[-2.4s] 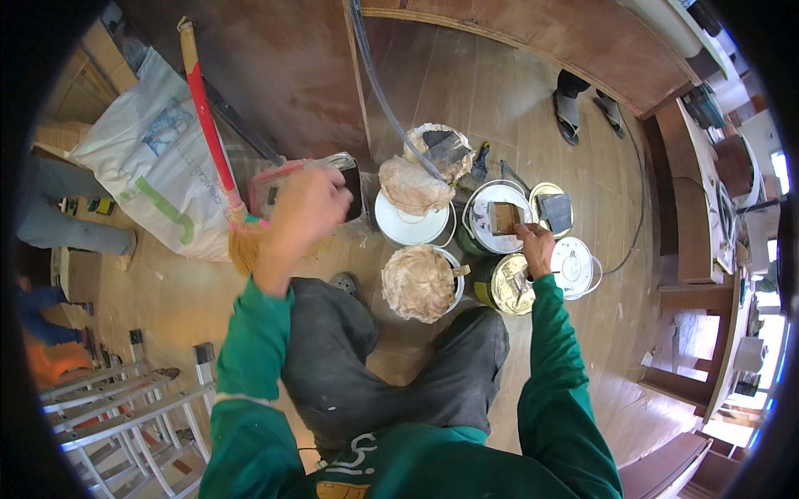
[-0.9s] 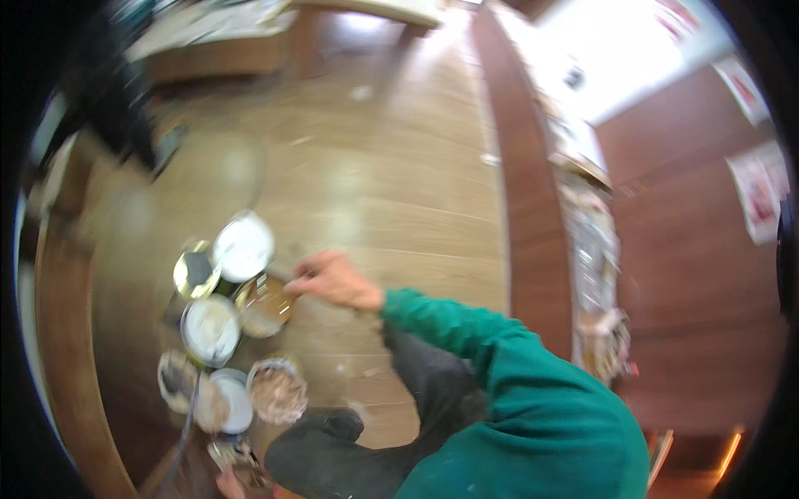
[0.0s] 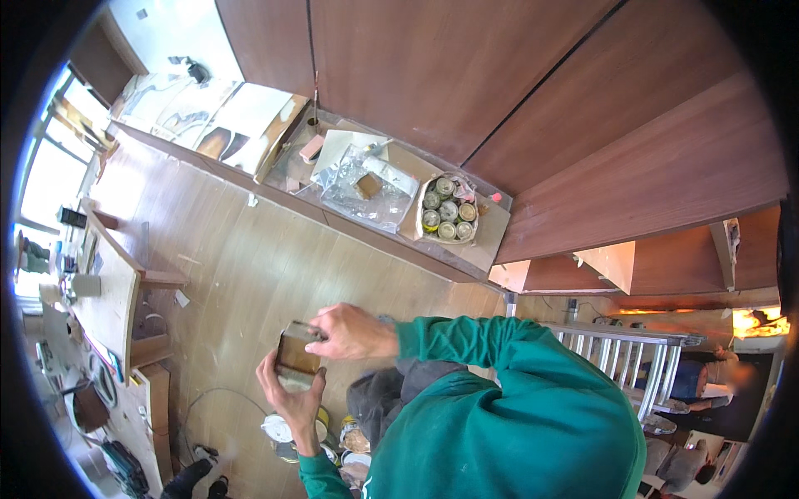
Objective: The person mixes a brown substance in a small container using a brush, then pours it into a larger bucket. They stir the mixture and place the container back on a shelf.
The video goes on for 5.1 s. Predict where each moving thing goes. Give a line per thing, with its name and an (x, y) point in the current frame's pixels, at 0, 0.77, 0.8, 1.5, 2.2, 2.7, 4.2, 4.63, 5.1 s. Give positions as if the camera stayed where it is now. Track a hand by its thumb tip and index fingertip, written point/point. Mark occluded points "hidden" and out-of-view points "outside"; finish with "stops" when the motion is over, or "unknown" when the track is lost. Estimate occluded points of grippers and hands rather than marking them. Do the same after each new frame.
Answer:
square plastic container of brown mixture: (298, 352) (425, 227) (429, 224) (450, 215) (450, 215) (450, 215) (479, 231) (471, 222) (476, 229)
small thin brush: (315, 334) (495, 249) (495, 246) (507, 241) (487, 223) (465, 219) (499, 243) (490, 235) (495, 241)
left hand: (316, 374)/(275, 351) (425, 242)/(414, 211) (428, 239)/(418, 208) (370, 205)/(349, 183) (378, 201)/(360, 189) (428, 213)/(427, 202) (460, 186)/(460, 187) (459, 186)/(463, 181) (458, 202)/(462, 187)
right hand: (315, 346)/(321, 332) (487, 245)/(481, 257) (487, 243)/(480, 255) (501, 237)/(495, 247) (480, 217)/(474, 228) (460, 217)/(463, 221) (486, 242)/(489, 244) (478, 233)/(481, 235) (484, 239)/(487, 242)

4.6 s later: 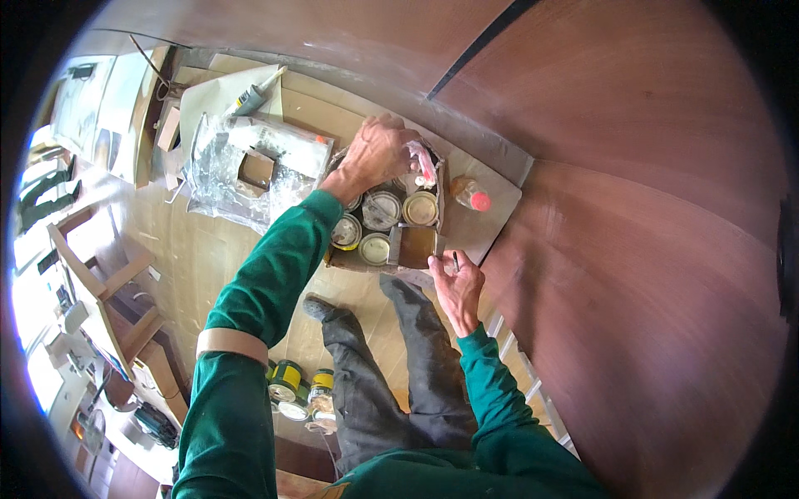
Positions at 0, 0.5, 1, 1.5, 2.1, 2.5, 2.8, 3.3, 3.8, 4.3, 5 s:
square plastic container of brown mixture: (415, 246) (425, 258) (429, 262) (422, 252) (384, 225) stops
small thin brush: (456, 262) (465, 274) (467, 277) (461, 268) (425, 232) (432, 196) (438, 209) (418, 178) (411, 177) (437, 188) (437, 182)
crumpled clear and pink plastic bag: (422, 163) (425, 174) (428, 179) (427, 178) (426, 174) (428, 163) (424, 154) (427, 154) (429, 157) (422, 151) (422, 151)
left hand: (405, 156)/(416, 142) (403, 185)/(415, 151) (407, 180)/(417, 158) (413, 178)/(428, 157) (414, 165)/(413, 163) (423, 143)/(421, 146) (401, 142)/(411, 137) (405, 168)/(418, 160) (412, 161)/(419, 153) (389, 165)/(395, 164) (350, 154)/(357, 159)
right hand: (432, 258)/(441, 257) (442, 269)/(450, 269) (445, 273)/(454, 273) (438, 263)/(445, 262) (407, 225)/(417, 220) (420, 196)/(433, 184) (426, 203)/(435, 193) (409, 185)/(418, 171) (409, 184)/(418, 179) (431, 196)/(437, 187) (423, 192)/(433, 184)

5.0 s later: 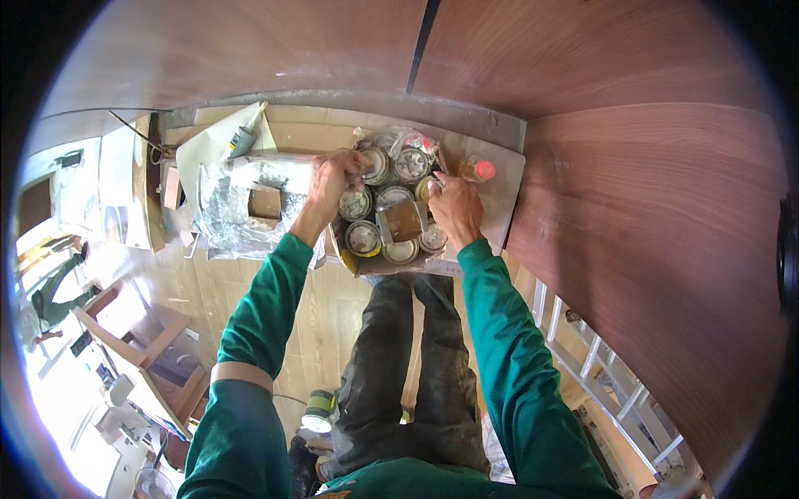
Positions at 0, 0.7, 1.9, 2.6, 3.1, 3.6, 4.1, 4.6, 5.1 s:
small round paint can lid: (412, 163) (412, 163) (412, 163) (412, 163) (415, 162) (415, 164) (413, 165) (394, 163) (389, 179)
left hand: (349, 162)/(358, 166) (393, 142)/(387, 140) (413, 181)/(403, 164) (399, 176)/(397, 151) (404, 172)/(407, 142) (408, 177)/(403, 145) (405, 180)/(398, 150) (400, 175)/(395, 169) (379, 197)/(377, 192)
right hand: (430, 181)/(439, 172) (427, 170)/(437, 164) (434, 184)/(439, 186) (430, 177)/(433, 169) (431, 165)/(424, 141) (434, 172)/(425, 145) (435, 179)/(423, 147) (435, 176)/(429, 163) (435, 174)/(427, 157)

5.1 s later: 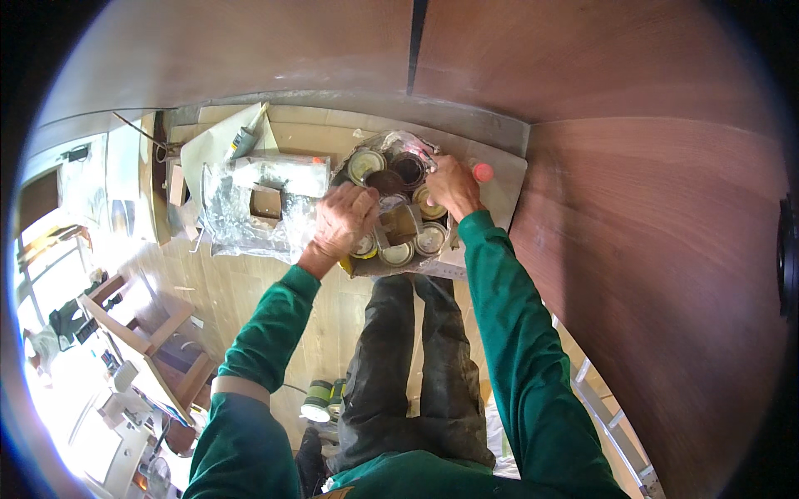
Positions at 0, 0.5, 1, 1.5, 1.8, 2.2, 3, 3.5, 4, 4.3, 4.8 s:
small thin brush: (431, 162) (425, 162) (444, 172) (411, 211) (407, 204) (398, 223) hidden hidden hidden hidden hidden
small round paint can lid: (385, 183) (363, 178) (362, 184) (354, 205) (354, 205) (354, 205) hidden hidden hidden hidden hidden
crumpled brown-stained rag: hidden hidden hidden hidden hidden hidden (375, 433) (374, 429) (379, 451) (363, 443) (371, 473)
left hand: (374, 201)/(372, 196) (356, 204)/(353, 193) (348, 214)/(349, 205) (352, 260)/(350, 233) (347, 265)/(349, 246) (252, 320)/(274, 321) (435, 445)/(433, 441) (389, 406)/(398, 412) (403, 426)/(403, 427) (371, 425)/(372, 424) (389, 478)/(381, 474)
right hand: (433, 177)/(426, 159) (428, 178)/(423, 156) (437, 175)/(425, 158) (401, 211)/(398, 199) (391, 209)/(390, 198) (378, 232)/(379, 219) (282, 374)/(281, 360) (343, 414)/(342, 407) (378, 414)/(385, 406) (365, 423)/(372, 419) (370, 457)/(374, 449)

